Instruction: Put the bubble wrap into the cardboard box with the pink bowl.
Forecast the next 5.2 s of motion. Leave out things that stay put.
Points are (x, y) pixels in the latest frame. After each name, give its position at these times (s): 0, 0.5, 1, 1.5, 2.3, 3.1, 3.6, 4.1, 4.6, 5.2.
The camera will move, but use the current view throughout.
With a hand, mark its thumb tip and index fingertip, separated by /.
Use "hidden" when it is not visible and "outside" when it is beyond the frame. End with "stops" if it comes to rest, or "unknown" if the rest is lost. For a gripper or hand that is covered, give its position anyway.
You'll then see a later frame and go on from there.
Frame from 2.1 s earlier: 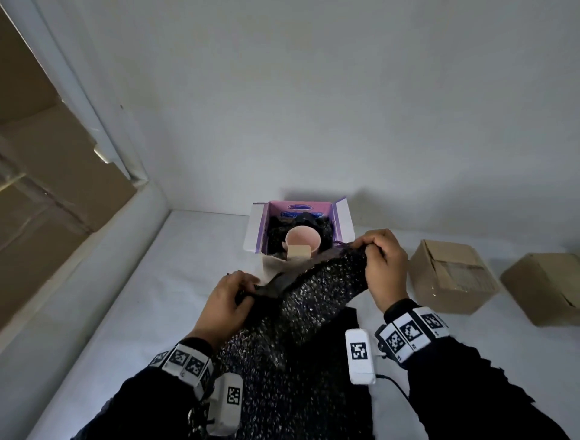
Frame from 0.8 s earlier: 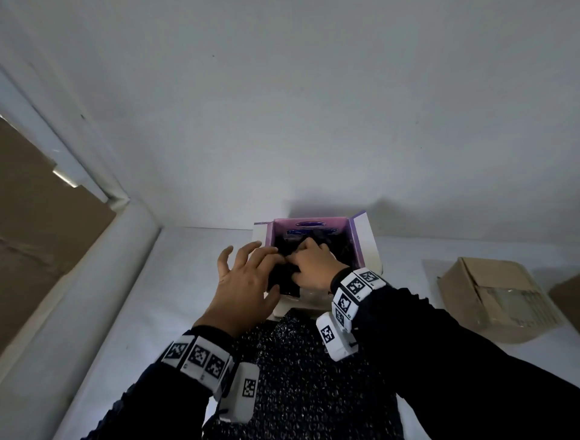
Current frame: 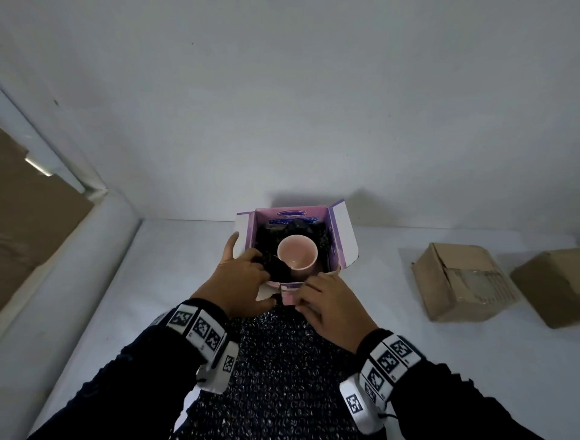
black bubble wrap sheet: (281, 381) (281, 381) (284, 393) (297, 338) (301, 303) (298, 259) (298, 265) (306, 268) (304, 273) (304, 272)
left hand: (276, 301)/(262, 289) (272, 296)/(272, 286) (266, 348)/(273, 320) (272, 352)/(266, 348) (272, 291)/(282, 275) (293, 286)/(286, 276) (297, 283)/(287, 288) (301, 284)/(298, 269) (304, 289)/(296, 281) (291, 285)/(293, 281)
right hand: (299, 307)/(297, 304) (313, 318)/(308, 309) (312, 371)/(312, 352) (342, 319)/(350, 312) (355, 289)/(331, 273) (311, 259)/(309, 242) (313, 270)/(303, 266) (314, 262)/(315, 234) (310, 265)/(323, 273) (297, 280)/(316, 267)

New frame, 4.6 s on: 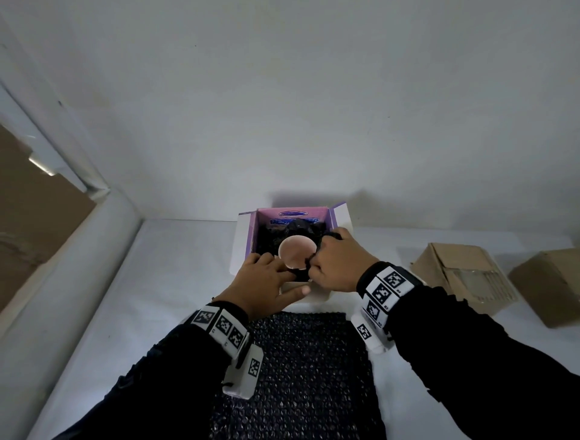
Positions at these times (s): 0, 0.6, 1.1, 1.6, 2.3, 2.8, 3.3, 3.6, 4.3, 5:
black bubble wrap sheet: (304, 272) (305, 271) (312, 284) (312, 284) hidden hidden hidden hidden hidden hidden
black bubble wrap sheet: (299, 377) (299, 377) (299, 377) (296, 386) (328, 292) (326, 286) (312, 266) (297, 223) (299, 250) (301, 252)
left hand: (305, 288)/(297, 280) (292, 284)/(294, 280) (282, 325)/(285, 295) (289, 360)/(269, 310) (275, 331)/(286, 330) (290, 316)/(299, 339) (279, 313)/(278, 304) (244, 231)/(236, 249) (285, 273)/(278, 278) (276, 269)/(290, 243)
right hand: (311, 264)/(323, 273) (298, 279)/(317, 267) (310, 353)/(331, 329) (318, 349)/(320, 336) (393, 238)/(385, 229) (375, 333)/(375, 268) (410, 248)/(396, 221) (393, 214)/(377, 188) (317, 269)/(324, 273) (333, 250)/(328, 240)

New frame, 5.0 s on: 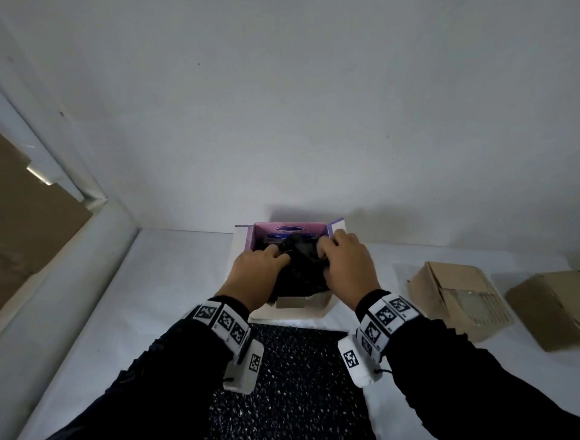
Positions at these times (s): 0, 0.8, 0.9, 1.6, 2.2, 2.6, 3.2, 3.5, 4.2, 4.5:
black bubble wrap sheet: (297, 266) (291, 275) (290, 273) (293, 285) (293, 289) stops
black bubble wrap sheet: (292, 383) (292, 383) (292, 383) (292, 383) (292, 383) (292, 383) (292, 383) (292, 383) (292, 383) (279, 430)
left hand: (271, 285)/(286, 259) (287, 291)/(274, 267) (287, 286)/(271, 257) (289, 289)/(272, 263) (270, 294)/(265, 277) (277, 292)/(277, 247) (282, 288)/(278, 262) (287, 310)/(277, 298) (277, 368)/(274, 320) (274, 404)/(271, 352)
right hand: (329, 267)/(324, 257) (307, 270)/(316, 274) (301, 272)/(316, 273) (316, 275)/(308, 266) (325, 273)/(321, 276) (318, 277)/(323, 270) (292, 299)/(312, 286) (298, 308)/(313, 288) (332, 398)/(346, 370) (319, 415)/(338, 368)

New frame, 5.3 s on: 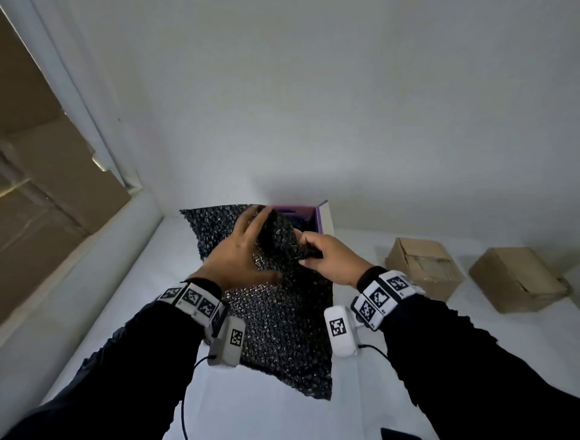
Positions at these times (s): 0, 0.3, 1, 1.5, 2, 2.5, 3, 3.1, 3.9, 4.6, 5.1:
black bubble wrap sheet: (276, 295) (283, 258) (303, 171) (294, 230) (289, 235) (289, 233) (287, 235) (287, 236) (281, 233) (284, 239) (282, 246)
left hand: (279, 279)/(270, 205) (244, 221)/(238, 210) (265, 181)/(269, 173) (274, 241)/(280, 238) (258, 243)/(256, 239) (257, 247)/(274, 240) (263, 249)/(271, 244) (267, 255)/(273, 245) (263, 219)/(258, 208) (263, 245)/(266, 237) (271, 254)/(277, 227)
right hand: (298, 262)/(298, 256) (312, 203)/(315, 195) (348, 179)/(352, 166) (316, 234)/(313, 234) (297, 249)/(293, 249) (296, 257)/(296, 257) (325, 214)/(324, 215) (328, 215)/(321, 208) (294, 235)/(288, 232) (297, 249)/(294, 231) (293, 265)/(283, 230)

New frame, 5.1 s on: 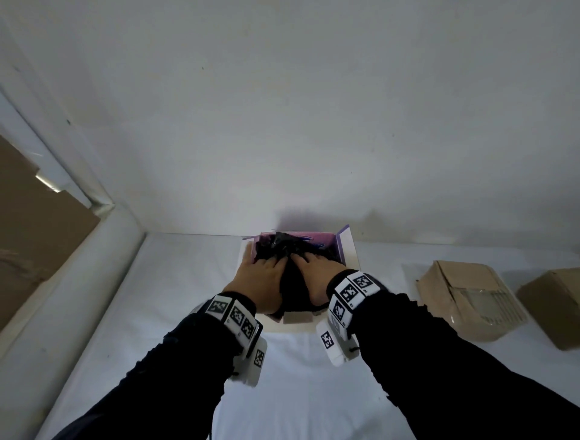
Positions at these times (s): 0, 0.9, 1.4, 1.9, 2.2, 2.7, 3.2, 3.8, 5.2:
black bubble wrap sheet: (292, 269) (296, 275) (300, 292) (300, 294) (303, 299) (291, 299) (295, 295) (291, 301) (304, 307)
left hand: (280, 289)/(285, 252) (288, 300)/(281, 262) (292, 317)/(278, 285) (304, 364)/(269, 348) (296, 337)/(279, 349) (295, 354)/(272, 352) (303, 319)/(282, 313) (285, 312)/(288, 272) (289, 320)/(278, 290)
right hand: (309, 303)/(294, 254) (320, 290)/(319, 263) (331, 303)/(324, 284) (307, 354)/(334, 324) (313, 341)/(326, 341) (311, 316)/(312, 313) (309, 303)/(303, 290) (312, 297)/(307, 274) (334, 291)/(331, 290)

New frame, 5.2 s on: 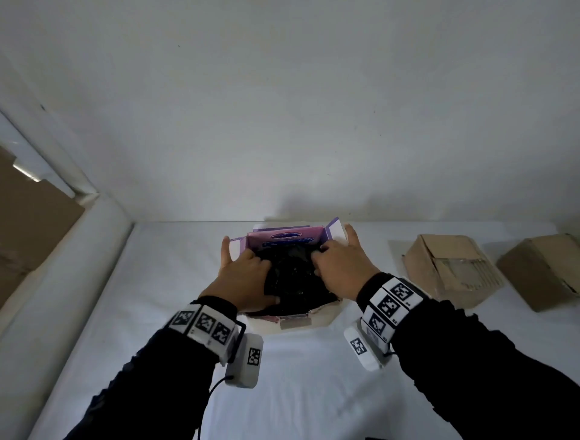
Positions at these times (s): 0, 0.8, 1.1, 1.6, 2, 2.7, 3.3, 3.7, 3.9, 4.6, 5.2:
black bubble wrap sheet: (292, 279) (293, 284) (312, 392) stops
cardboard box with pink and purple lining: (290, 279) (290, 279) (289, 285) (292, 284) (286, 287) (287, 305) (286, 302) (286, 301) (289, 299) (297, 293) (299, 294)
left hand: (280, 296)/(268, 269) (278, 293)/(264, 266) (251, 276)/(212, 250) (250, 303)/(263, 268) (243, 310)/(259, 275) (226, 278)/(232, 265) (243, 316)/(242, 308) (246, 332)/(243, 316) (249, 326)/(247, 314) (271, 327)/(277, 307) (273, 319)/(251, 298)
right hand: (322, 266)/(320, 265) (317, 269)/(315, 237) (343, 269)/(351, 243) (318, 262)/(330, 235) (305, 261)/(318, 223) (356, 260)/(339, 265) (332, 316)/(333, 310) (333, 319)/(331, 317) (340, 325)/(334, 318) (323, 331)/(321, 324) (345, 302)/(346, 299)

